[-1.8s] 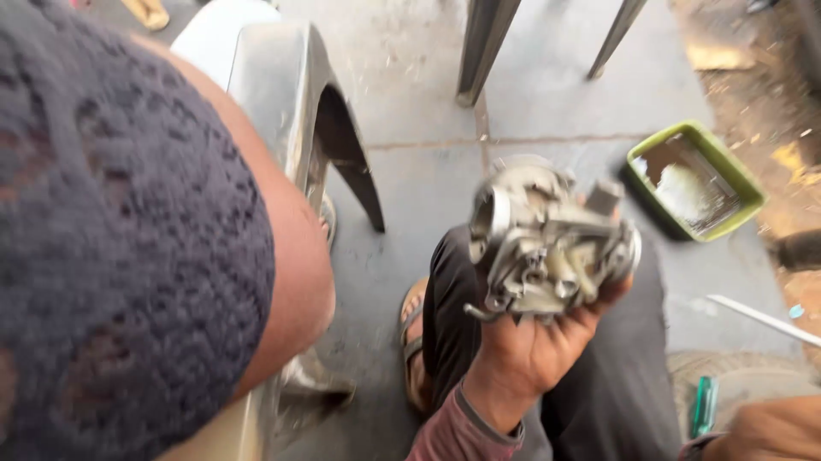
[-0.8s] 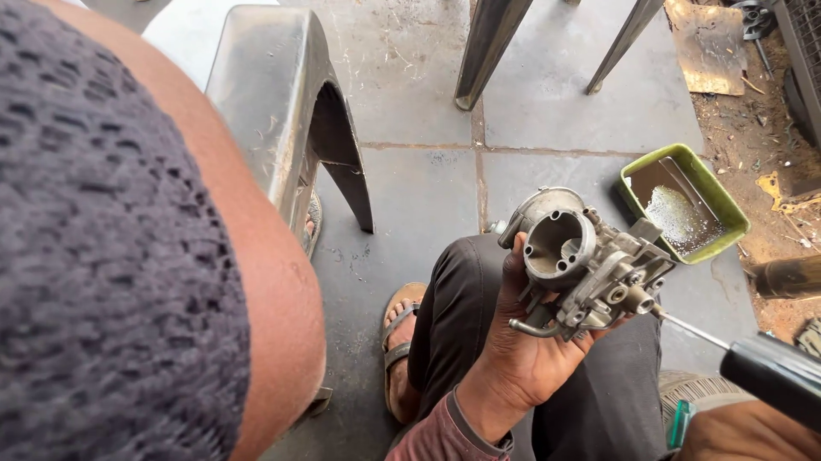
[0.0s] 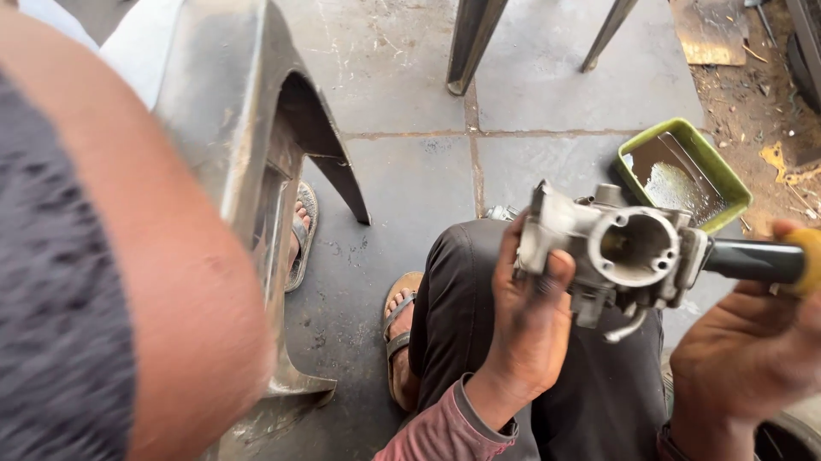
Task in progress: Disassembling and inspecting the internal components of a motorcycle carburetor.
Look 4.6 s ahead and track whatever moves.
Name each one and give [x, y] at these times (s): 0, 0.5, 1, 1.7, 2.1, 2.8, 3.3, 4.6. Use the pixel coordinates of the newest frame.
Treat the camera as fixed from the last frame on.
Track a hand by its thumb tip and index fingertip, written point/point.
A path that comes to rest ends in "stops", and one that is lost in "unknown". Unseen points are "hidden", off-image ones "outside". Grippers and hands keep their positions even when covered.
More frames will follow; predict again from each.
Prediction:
silver metal carburetor body: [613, 254] [621, 259] [619, 264] [616, 263] [616, 262] [525, 268] [533, 272] [602, 262]
black throttle slide with yellow rim and needle: [759, 261] [707, 276] [725, 283] [723, 284] [726, 283] [783, 352] [756, 358] [794, 406]
left hand: [551, 261]/[571, 219] [614, 293]/[560, 215] [602, 300]/[550, 214] [603, 297]/[549, 214] [602, 289]/[549, 212] [481, 260]/[523, 221] [496, 265]/[545, 228] [634, 309]/[570, 241]
right hand: outside/[806, 256] [760, 293]/[752, 298] [774, 307]/[774, 312] [769, 301]/[769, 310] [776, 305]/[777, 314] outside [573, 301]/[579, 238] [591, 312]/[597, 294]

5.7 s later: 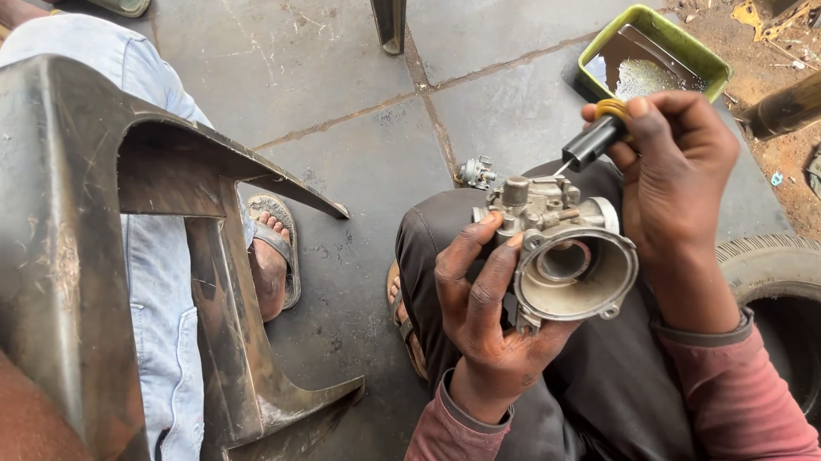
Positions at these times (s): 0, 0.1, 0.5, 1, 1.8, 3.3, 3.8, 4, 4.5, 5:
silver metal carburetor body: [559, 252] [559, 254] [565, 257] [559, 261] [562, 262] [564, 267] [548, 265] [546, 266] [544, 268] [554, 273]
black throttle slide with yellow rim and needle: [593, 138] [574, 142] [563, 150] [562, 147] [544, 150] [510, 175] [510, 168] [508, 169] [518, 168] [522, 169]
left hand: [600, 298]/[516, 246] [603, 298]/[519, 246] [604, 301]/[522, 250] [603, 311]/[506, 253] [602, 313]/[514, 253] [605, 312]/[518, 254] [592, 307]/[501, 255] [594, 309]/[498, 261] [589, 312]/[488, 266] [596, 323]/[500, 270]
right hand: [642, 97]/[642, 104] [618, 98]/[614, 106] [585, 105]/[578, 116] [580, 101]/[570, 113] [545, 111]/[545, 124] [511, 144]/[514, 156] [510, 146]/[511, 162] [508, 148]/[508, 164] [512, 144]/[514, 159] [516, 137]/[515, 153]

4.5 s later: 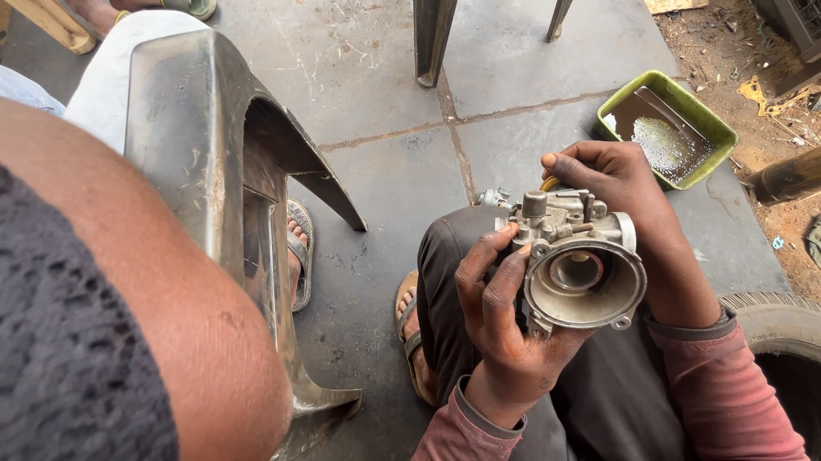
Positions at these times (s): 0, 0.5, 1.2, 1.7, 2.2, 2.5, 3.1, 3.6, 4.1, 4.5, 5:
silver metal carburetor body: [577, 262] [586, 267] [580, 267] [577, 266] [557, 258] [559, 259] [561, 257] [557, 258] [509, 241] [463, 265] [463, 277]
black throttle slide with yellow rim and needle: [549, 184] [553, 185] [557, 183] [543, 186] [518, 184] [518, 190] [516, 191] [519, 189] [573, 173] [634, 217] [623, 256]
left hand: [614, 307]/[527, 255] [620, 317]/[539, 258] [614, 312]/[532, 253] [610, 308]/[532, 258] [595, 294]/[518, 245] [596, 297]/[522, 249] [604, 291]/[521, 251] [599, 296]/[517, 253] [529, 282]/[434, 225] [428, 294]/[439, 243] [424, 299]/[443, 249]
right hand: [547, 161]/[546, 176] [551, 155]/[547, 170] [554, 154]/[553, 167] [543, 156]/[540, 169] [525, 168]/[515, 175] [523, 171]/[514, 179] [512, 172]/[503, 173] [515, 168]/[503, 169] [582, 134]/[568, 136] [656, 220]/[680, 177] [629, 306]/[663, 244]

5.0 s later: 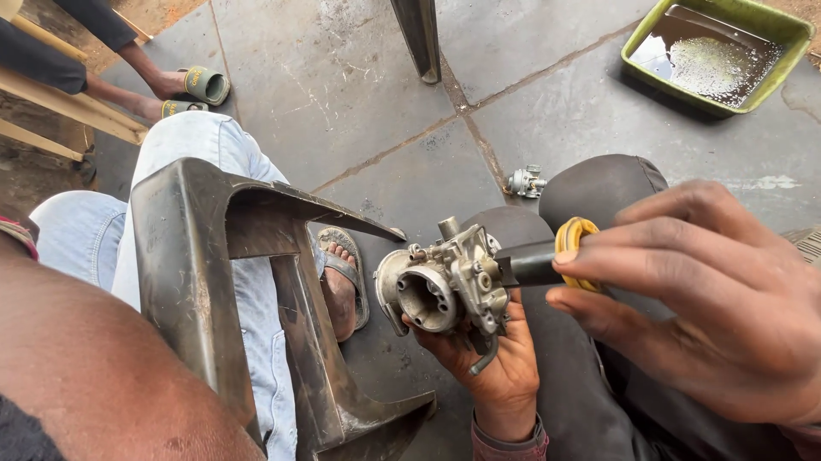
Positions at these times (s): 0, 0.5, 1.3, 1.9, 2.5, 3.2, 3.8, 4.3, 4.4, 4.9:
silver metal carburetor body: [446, 289] [493, 271] [529, 261] [496, 271] [445, 271] [460, 266] [477, 263] [455, 266] [445, 266] [442, 272]
black throttle slide with yellow rim and needle: [541, 262] [518, 176] [496, 182] [510, 177] [550, 206] [568, 194] [546, 181] [544, 197] [541, 200] [550, 203]
left hand: [412, 319]/[424, 267] [534, 307]/[423, 277] [590, 287]/[485, 278] [547, 307]/[433, 277] [411, 304]/[429, 247] [432, 309]/[442, 248] [482, 314]/[411, 261] [439, 313]/[418, 252] [431, 310]/[416, 252] [419, 314]/[411, 255]
right hand: [560, 307]/[569, 246] [540, 171]/[524, 158] [519, 178]/[500, 167] [532, 175]/[517, 162] [580, 241]/[600, 177] [600, 216]/[613, 164] [590, 172]/[593, 156] [588, 193]/[593, 170] [584, 199]/[587, 174] [585, 190]/[579, 162]

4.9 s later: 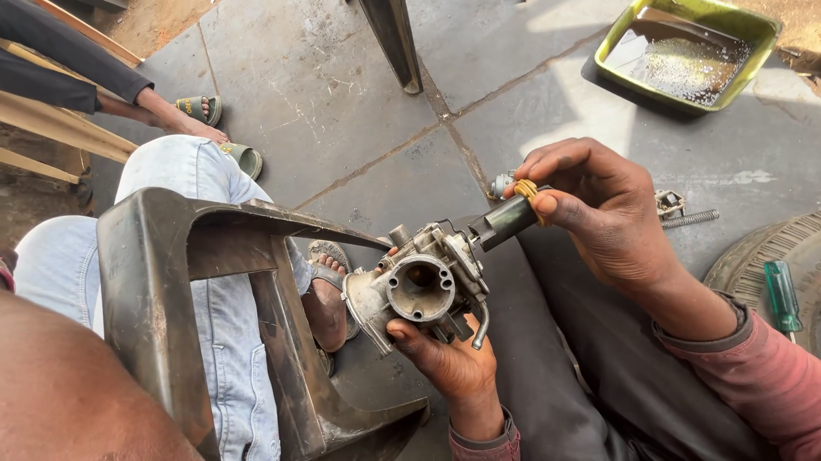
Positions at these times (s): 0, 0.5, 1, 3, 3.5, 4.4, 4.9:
silver metal carburetor body: [418, 287] [401, 294] [440, 287] [519, 278] [501, 273] [506, 294] [513, 302]
black throttle slide with yellow rim and needle: [511, 216] [608, 178] [619, 167] hidden hidden [584, 305] [694, 295]
left hand: [393, 330]/[389, 270] [372, 330]/[376, 274] [403, 324]/[400, 258] unknown
right hand: [542, 203]/[537, 175] [633, 149]/[632, 134] [639, 102]/[601, 123] [532, 327]/[527, 244] [513, 313]/[510, 226] [536, 329]/[536, 246] [634, 295]/[654, 238]

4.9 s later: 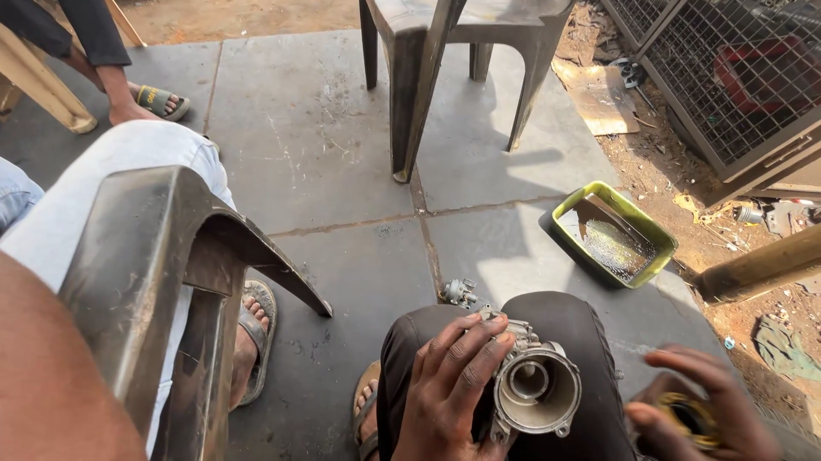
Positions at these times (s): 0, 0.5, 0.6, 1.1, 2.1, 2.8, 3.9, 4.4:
silver metal carburetor body: [529, 379] [529, 375] [534, 376] [517, 363] [520, 377] [522, 386] [529, 382] [532, 383]
black throttle slide with yellow rim and needle: [682, 420] [624, 420] [612, 420] [548, 392] [560, 397] [580, 405] [541, 386] [544, 383]
left hand: [515, 405]/[501, 334] [514, 390]/[485, 335] [508, 383]/[489, 337] [524, 399]/[510, 346] [524, 401]/[501, 336] [527, 408]/[503, 342] stops

